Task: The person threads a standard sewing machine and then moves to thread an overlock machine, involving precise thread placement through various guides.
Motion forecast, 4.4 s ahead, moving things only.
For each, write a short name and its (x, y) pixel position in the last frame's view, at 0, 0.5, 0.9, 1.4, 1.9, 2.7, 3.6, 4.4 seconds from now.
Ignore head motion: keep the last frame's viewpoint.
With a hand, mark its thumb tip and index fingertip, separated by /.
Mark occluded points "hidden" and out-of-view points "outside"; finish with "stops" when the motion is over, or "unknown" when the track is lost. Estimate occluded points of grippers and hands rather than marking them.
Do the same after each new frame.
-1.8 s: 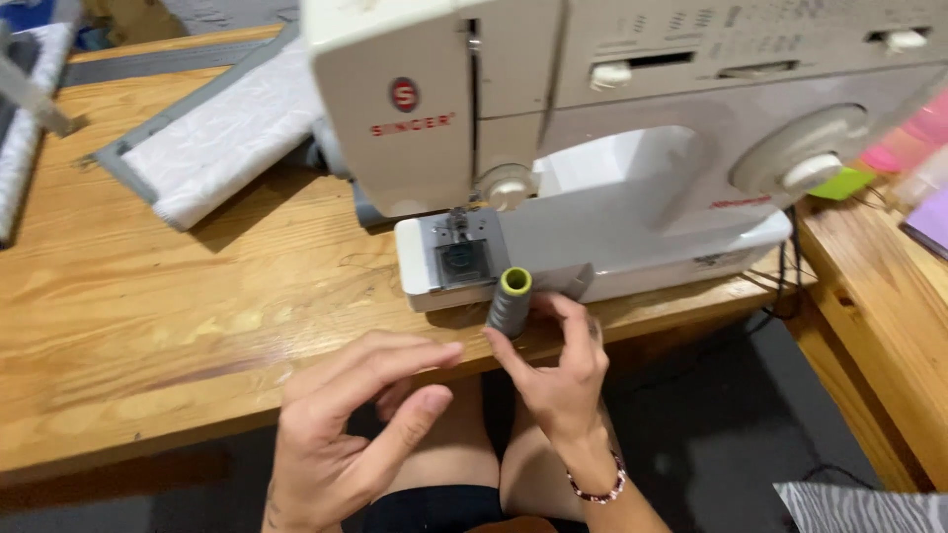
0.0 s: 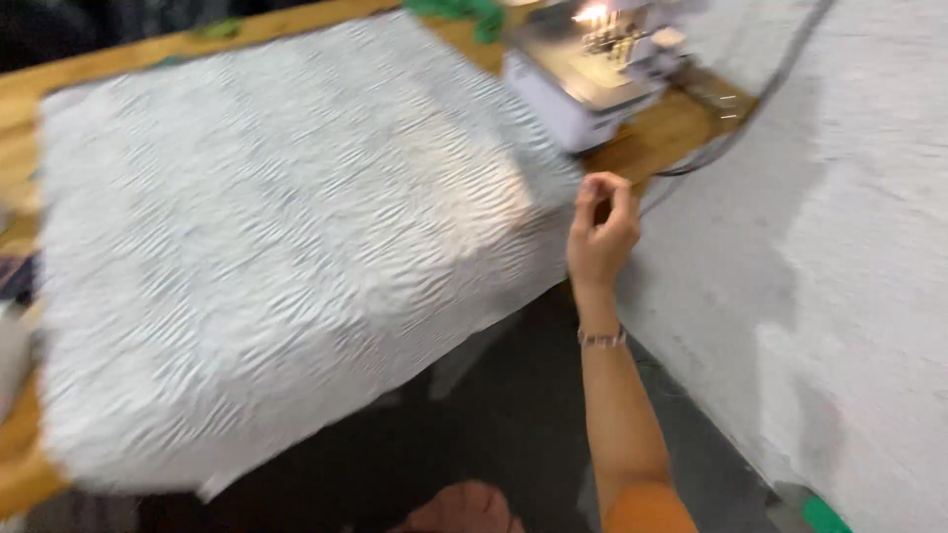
silver metal scissors: (711, 101) (711, 101) (709, 88) (571, 176) (408, 281) outside outside outside
right hand: (592, 180)/(589, 179) (699, 128)/(709, 105) (718, 120)/(733, 111) (729, 140)/(763, 136) (408, 307)/(389, 312) outside outside outside

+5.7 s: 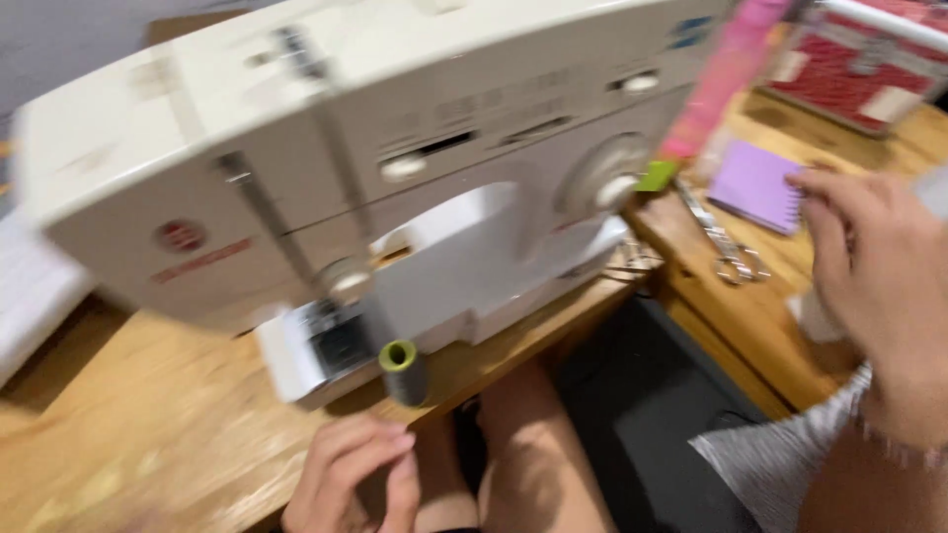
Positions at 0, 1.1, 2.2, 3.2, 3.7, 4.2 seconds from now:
gray thread cone with yellow core: (403, 372) (561, 421) (584, 403) (562, 484) (531, 445) (507, 464)
left hand: (405, 444)/(410, 436) (515, 491)/(491, 446) (558, 504)/outside (497, 463)/(508, 491) (495, 468)/(473, 526) (489, 520)/(478, 440)
right hand: (813, 203)/(790, 176) (590, 452)/(583, 383) (629, 466)/(631, 406) (615, 464)/(566, 397) (609, 489)/(590, 420) (544, 477)/(518, 403)

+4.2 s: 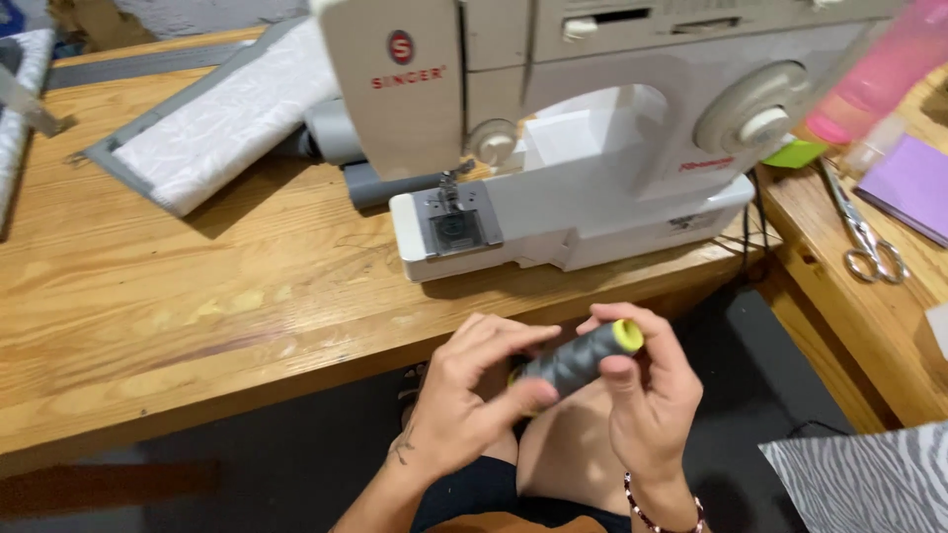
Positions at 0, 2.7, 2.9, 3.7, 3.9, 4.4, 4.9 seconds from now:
gray thread cone with yellow core: (578, 360) (284, 262) stops
small bobbin of gray thread: hidden outside outside (410, 309) (355, 251) hidden hidden
right hand: (616, 364)/(599, 313) outside outside (414, 293)/(415, 279) (321, 232)/(342, 215) unknown

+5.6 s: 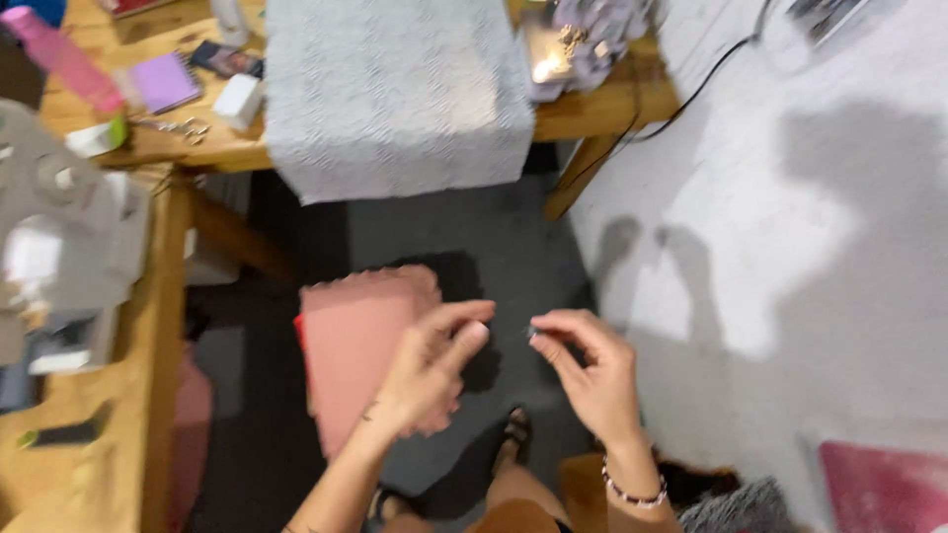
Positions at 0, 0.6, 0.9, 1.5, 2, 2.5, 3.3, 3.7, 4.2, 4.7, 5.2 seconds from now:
small bobbin of gray thread: (532, 333) (664, 148) (671, 17) outside outside outside outside outside outside outside outside
left hand: (480, 327)/(491, 312) (650, 155)/(651, 161) (633, 20)/(630, 46) outside outside outside outside outside outside outside outside
right hand: (537, 337)/(534, 326) (669, 152)/(661, 146) (678, 22)/(671, 17) outside outside outside outside outside outside outside outside

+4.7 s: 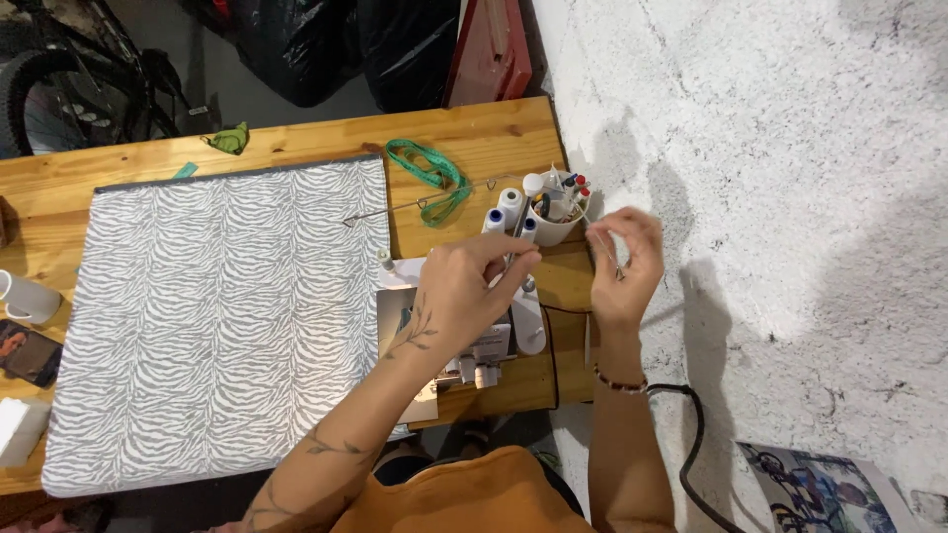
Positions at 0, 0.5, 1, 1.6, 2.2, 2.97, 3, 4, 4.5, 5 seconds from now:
left hand: (530, 256)/(533, 245) (541, 229)/(548, 213) (549, 225)/(556, 208) (565, 221)/(569, 207) (486, 347)/(493, 343) (533, 332)/(536, 316) (536, 333)/(542, 322) (502, 311)/(494, 324) (504, 320)/(480, 340) (488, 324)/(469, 343)
right hand: (592, 225)/(591, 226) (596, 194)/(588, 206) (592, 196)/(591, 204) (587, 197)/(587, 208) (527, 302)/(523, 284) (495, 368)/(491, 366) (496, 367)/(491, 367) (501, 354)/(494, 359) stops

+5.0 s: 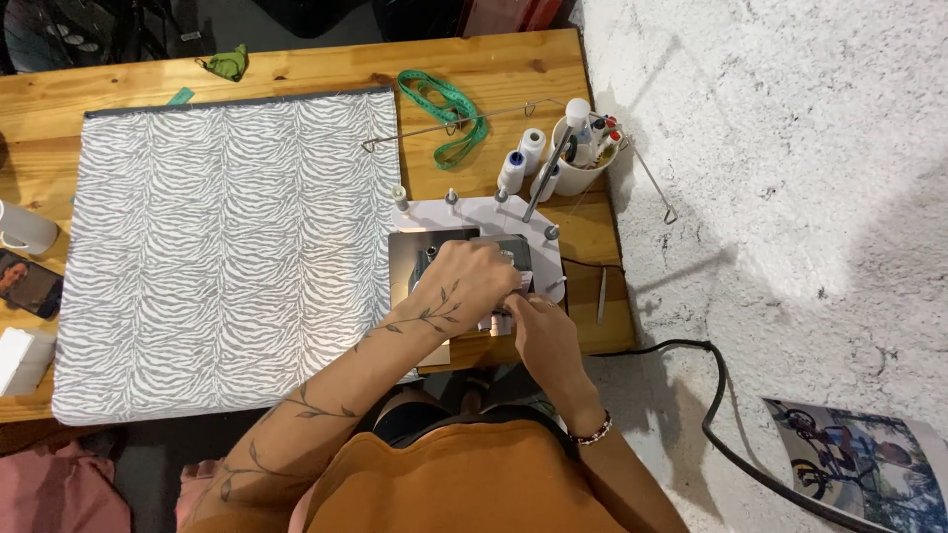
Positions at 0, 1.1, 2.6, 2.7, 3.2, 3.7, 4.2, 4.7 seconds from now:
left hand: (507, 274)/(487, 293) (513, 273)/(504, 290) (516, 283)/(507, 290) (512, 278)/(504, 290) (510, 277)/(511, 279) (509, 288)/(513, 262) (393, 369)/(400, 363) outside/(240, 512)
right hand: (520, 311)/(507, 304) (512, 324)/(510, 324) (522, 330)/(515, 328) (527, 349)/(516, 335) (538, 337)/(525, 338) (525, 345)/(524, 341) (509, 355)/(512, 350) (442, 417)/(471, 387)

